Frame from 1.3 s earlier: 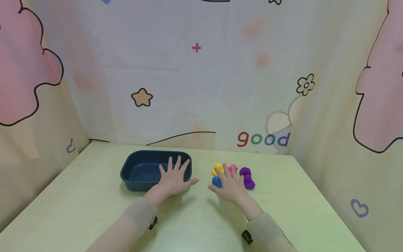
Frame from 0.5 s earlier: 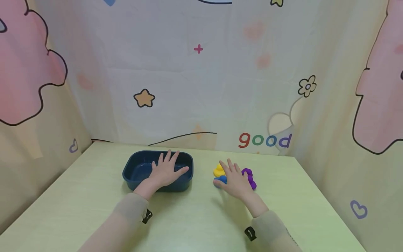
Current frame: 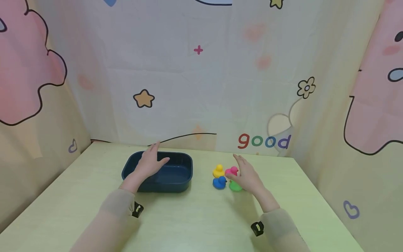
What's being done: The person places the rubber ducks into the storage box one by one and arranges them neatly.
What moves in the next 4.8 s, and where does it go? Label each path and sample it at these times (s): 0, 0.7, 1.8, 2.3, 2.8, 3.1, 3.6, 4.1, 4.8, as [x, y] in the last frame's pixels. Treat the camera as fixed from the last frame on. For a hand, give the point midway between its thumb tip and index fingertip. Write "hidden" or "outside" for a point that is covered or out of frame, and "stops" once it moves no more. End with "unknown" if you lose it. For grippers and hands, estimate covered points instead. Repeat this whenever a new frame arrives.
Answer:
dark blue storage box: [157, 172] [157, 172] [159, 171] [168, 173] [176, 176] stops
purple rubber duck: [250, 184] [250, 184] [249, 184] [249, 184] [249, 176] [247, 176] [240, 172] [230, 182] [229, 194]
left hand: [168, 148] [137, 154] [136, 163] [144, 164] [152, 166] stops
right hand: [231, 162] [248, 166] [247, 178] [247, 177] [247, 170] [246, 170] [237, 166] [228, 177] [228, 189]

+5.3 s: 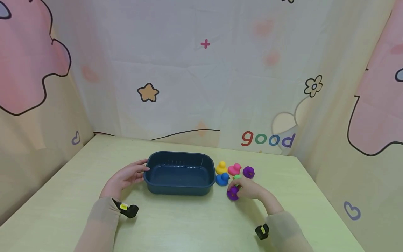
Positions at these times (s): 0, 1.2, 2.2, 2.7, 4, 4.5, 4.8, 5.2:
purple rubber duck: [233, 193] [233, 193] [237, 188] [234, 169] [165, 162] [158, 166] [158, 169] [159, 171]
right hand: [234, 188] [233, 184] [236, 183] [233, 166] [167, 160] [161, 165] stops

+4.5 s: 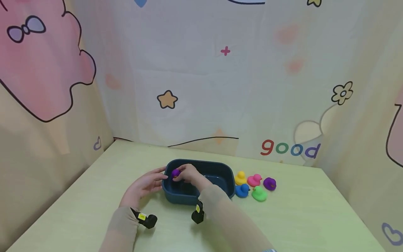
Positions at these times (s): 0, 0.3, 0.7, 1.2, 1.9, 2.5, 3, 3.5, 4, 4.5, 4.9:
purple rubber duck: [269, 184] [269, 184] [269, 184] [269, 184] [269, 184] [269, 184] [269, 184] [270, 183] [270, 183] [274, 177] [271, 170]
right hand: [178, 172] [178, 174] [180, 175] [195, 162] [258, 156] [270, 169] [270, 174] [269, 179] [266, 178] [271, 173] [268, 167]

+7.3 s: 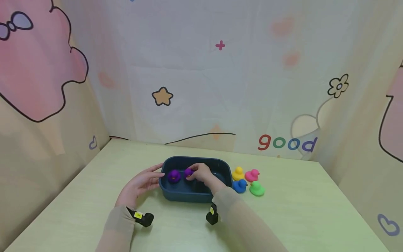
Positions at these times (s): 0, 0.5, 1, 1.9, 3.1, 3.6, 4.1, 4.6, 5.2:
pink rubber duck: [252, 176] [252, 176] [252, 176] [252, 176] [258, 173] [263, 177] stops
right hand: [190, 171] [194, 172] [215, 161] [252, 165] [257, 167] [262, 171] [264, 174] [264, 167] [262, 172]

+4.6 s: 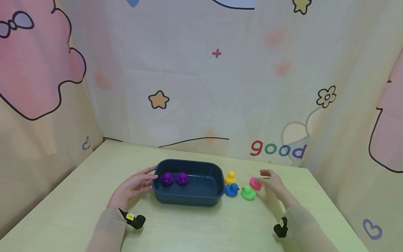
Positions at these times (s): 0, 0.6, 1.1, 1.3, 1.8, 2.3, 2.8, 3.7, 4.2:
pink rubber duck: [255, 183] [255, 183] [255, 183] [255, 183] [258, 181] [261, 172] [249, 166] [205, 168] [199, 174]
right hand: [256, 172] [254, 176] [254, 179] [253, 178] [257, 176] [260, 168] [249, 162] [205, 164] [199, 172]

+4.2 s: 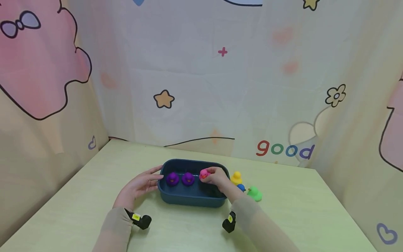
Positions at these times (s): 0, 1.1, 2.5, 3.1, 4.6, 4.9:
right hand: [205, 172] [204, 177] [248, 171] [251, 180] [254, 180] [255, 181]

